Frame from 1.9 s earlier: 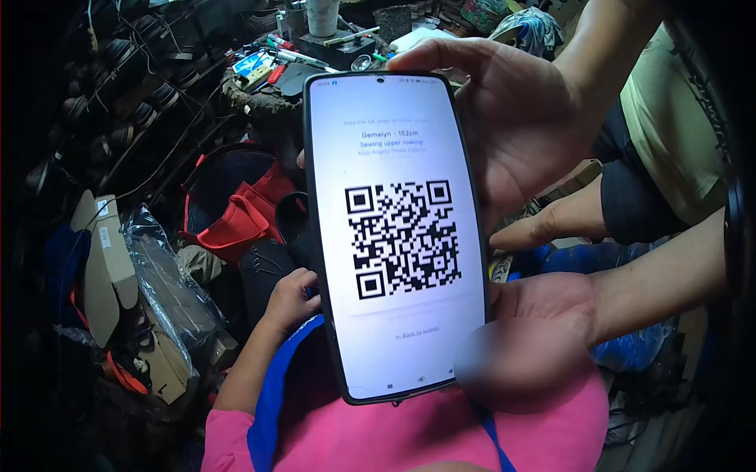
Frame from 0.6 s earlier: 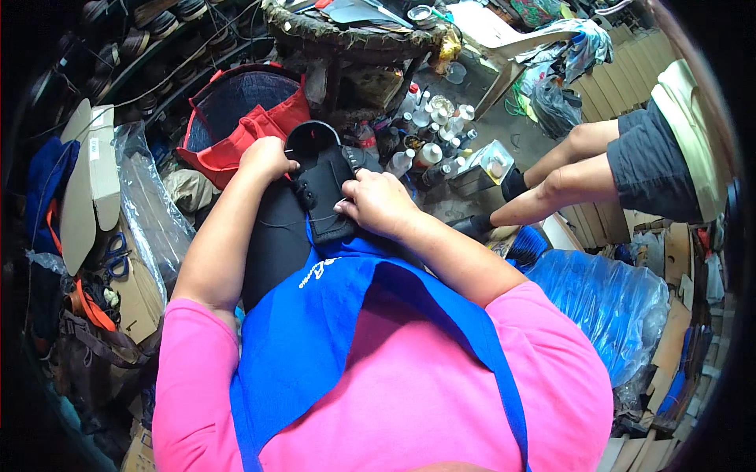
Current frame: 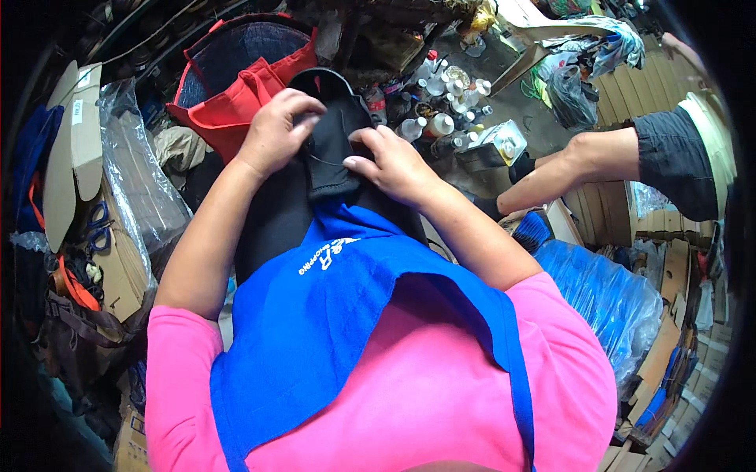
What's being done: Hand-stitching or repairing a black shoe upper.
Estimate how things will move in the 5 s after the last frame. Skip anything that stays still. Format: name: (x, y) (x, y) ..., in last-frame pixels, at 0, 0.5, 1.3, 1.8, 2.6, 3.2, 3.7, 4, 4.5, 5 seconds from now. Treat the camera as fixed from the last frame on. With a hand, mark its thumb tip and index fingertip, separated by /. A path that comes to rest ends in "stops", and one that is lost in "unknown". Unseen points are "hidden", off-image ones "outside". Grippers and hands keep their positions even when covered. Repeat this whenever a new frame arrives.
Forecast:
sewing needle: hidden (370, 155) (364, 164) (359, 161) (346, 167) hidden hidden hidden hidden hidden
black thread: (325, 160) hidden hidden hidden (339, 180) (378, 161) (372, 165) (370, 164) (363, 163) (380, 170)
left hand: (315, 123)/(319, 109) (352, 163)/(357, 149) (348, 165)/(358, 155) (340, 166)/(363, 159) (338, 154)/(346, 128) (257, 116)/(264, 113) (232, 93)/(243, 118) (211, 139)/(215, 109) (353, 154)/(354, 130) (349, 146)/(354, 134)
right hand: (350, 161)/(355, 149) (390, 156)/(385, 150) (377, 171)/(371, 164) (383, 175)/(365, 170) (365, 170)/(357, 162) (436, 165)/(425, 153) (424, 191)/(435, 192) (475, 143)/(477, 134) (368, 174)/(377, 169) (393, 171)/(376, 157)

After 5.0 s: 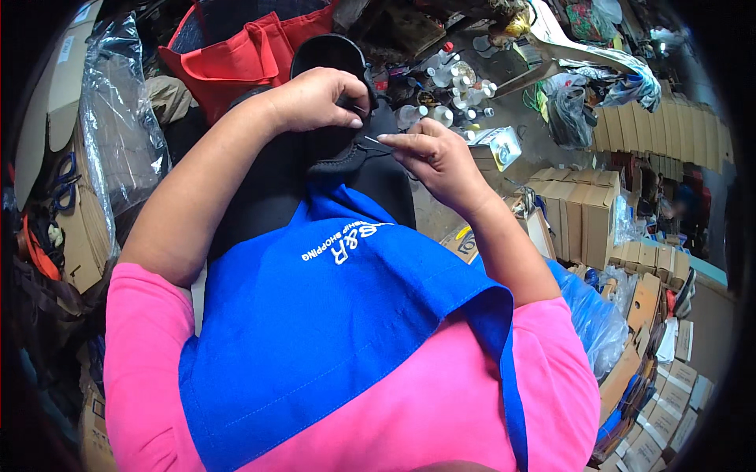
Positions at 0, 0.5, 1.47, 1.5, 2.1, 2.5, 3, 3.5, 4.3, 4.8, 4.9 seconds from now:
sewing needle: (372, 139) (368, 136) (366, 134) (367, 133) (364, 135) stops
black thread: (376, 153) (374, 149) (366, 145) (366, 145) (366, 145) (365, 146) (346, 140) (356, 145) stops
left hand: (353, 123)/(360, 111) (355, 125)/(368, 120) (346, 132)/(366, 121) (346, 132)/(366, 122) (345, 131)/(367, 122) (341, 132)/(367, 121) (294, 133)/(310, 124) (313, 138)/(331, 130) (314, 139)/(334, 132) (311, 141)/(326, 132) (311, 141)/(327, 129)
right hand: (398, 158)/(382, 141) (397, 148)/(382, 135) (384, 144)/(376, 134) (388, 144)/(378, 133) (378, 146)/(372, 132) (378, 145)/(370, 135) (379, 160)/(364, 143) (381, 140)/(364, 136) (382, 146)/(363, 136) stops

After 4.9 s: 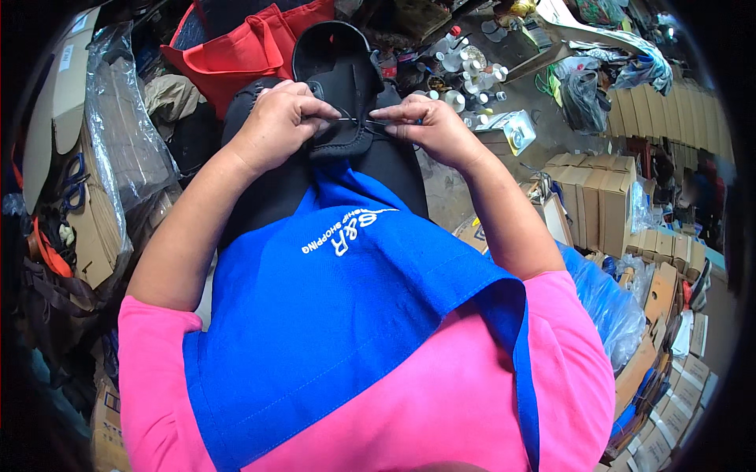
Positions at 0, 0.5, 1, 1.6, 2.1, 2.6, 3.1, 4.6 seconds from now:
sewing needle: (348, 119) (352, 119) (362, 123) (409, 111) (443, 124) (471, 135) (491, 145) (374, 121)
sewing needle: (369, 120) (371, 117) hidden hidden hidden (241, 111) (90, 161) hidden
black thread: (371, 131) (368, 129) (374, 124) (381, 118) (364, 117) (337, 115) (353, 119) hidden
left hand: (318, 127)/(334, 115) (338, 132)/(341, 119) (346, 128)/(345, 119) (344, 125)/(343, 120) (335, 126)/(337, 122) (224, 110)/(221, 111) (85, 169)/(81, 165) (360, 123)/(364, 112)
right hand: (390, 133)/(374, 116) (379, 129)/(368, 113) (369, 128)/(371, 122) (416, 117)/(419, 113) (388, 125)/(379, 119) (435, 57)/(422, 60) (498, 151)/(494, 144) (388, 126)/(383, 118)

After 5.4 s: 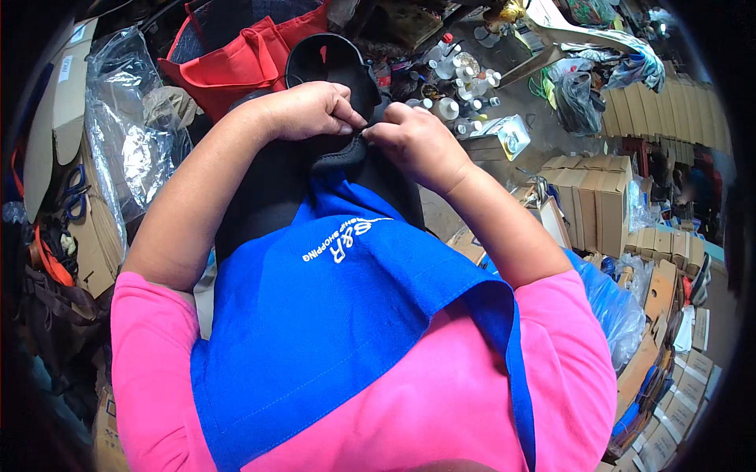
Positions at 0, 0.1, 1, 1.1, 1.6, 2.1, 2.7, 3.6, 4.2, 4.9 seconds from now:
sewing needle: (361, 135) hidden hidden hidden hidden hidden hidden hidden hidden (344, 124)
black thread: hidden hidden (353, 128) (359, 131) (352, 129) (364, 129) (369, 133) (363, 133) (335, 127) (359, 133)
left hand: (346, 137)/(364, 129) (340, 138)/(360, 129) (231, 129)/(217, 141) (234, 75)/(247, 105) (204, 52)/(225, 62) (360, 119)/(358, 76) (346, 111)/(352, 99) (349, 117)/(361, 110) (296, 83)/(318, 67) (310, 130)/(327, 121)
right hand: (382, 142)/(371, 137) (380, 143)/(373, 142) (536, 108)/(508, 89) (462, 122)/(443, 120) (470, 137)/(453, 135) (371, 138)/(381, 136) (394, 137)/(376, 123) (386, 131)/(373, 122) (378, 135)/(371, 123) (382, 128)/(366, 123)

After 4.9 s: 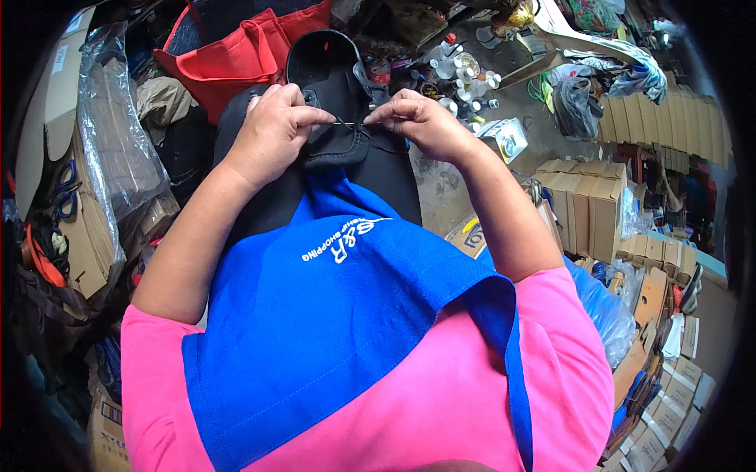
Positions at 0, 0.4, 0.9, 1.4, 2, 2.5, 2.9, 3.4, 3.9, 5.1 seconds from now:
sewing needle: (345, 123) (345, 123) (347, 123) (355, 129) (381, 123) (407, 86) (443, 107) (476, 131) (500, 149) (359, 129)
sewing needle: (361, 124) (361, 124) (369, 125) (354, 126) (334, 128) (315, 127) (296, 127) (266, 127) (87, 189) hidden
black thread: (360, 132) (360, 132) (362, 132) (361, 131) (359, 129) (380, 123) (376, 116) (370, 103) (343, 126) hidden
left hand: (309, 128)/(327, 119) (309, 126)/(327, 119) (320, 133)/(336, 121) (345, 136)/(338, 127) (313, 129)/(314, 125) (334, 130)/(335, 127) (318, 136)/(324, 133) (253, 130)/(248, 124) (91, 196)/(87, 194) (344, 125)/(357, 118)
right hand: (384, 128)/(368, 123) (384, 127)/(367, 120) (382, 135)/(369, 115) (361, 133)/(358, 121) (383, 131)/(383, 123) (415, 86)/(418, 77) (382, 133)/(376, 128) (439, 57)/(426, 59) (506, 156)/(503, 149) (380, 139)/(369, 128)

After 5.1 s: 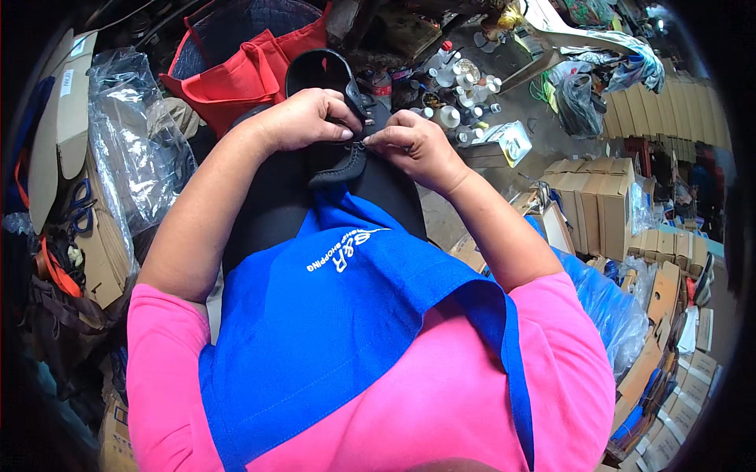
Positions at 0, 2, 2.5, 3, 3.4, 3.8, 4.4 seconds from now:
black thread: hidden (343, 137) (285, 138) (362, 150) (373, 150) stops
left hand: (345, 140)/(357, 132) (216, 91)/(215, 131) (325, 187)/(332, 163) (335, 190)/(343, 161) (341, 121)/(345, 84) (352, 126)/(356, 111) (348, 127)/(359, 122)
right hand: (381, 152)/(370, 142) (437, 150)/(455, 154) (422, 114)/(422, 99) (389, 162)/(403, 157) (394, 149)/(376, 134) (392, 143)/(377, 137) (393, 142)/(379, 132)

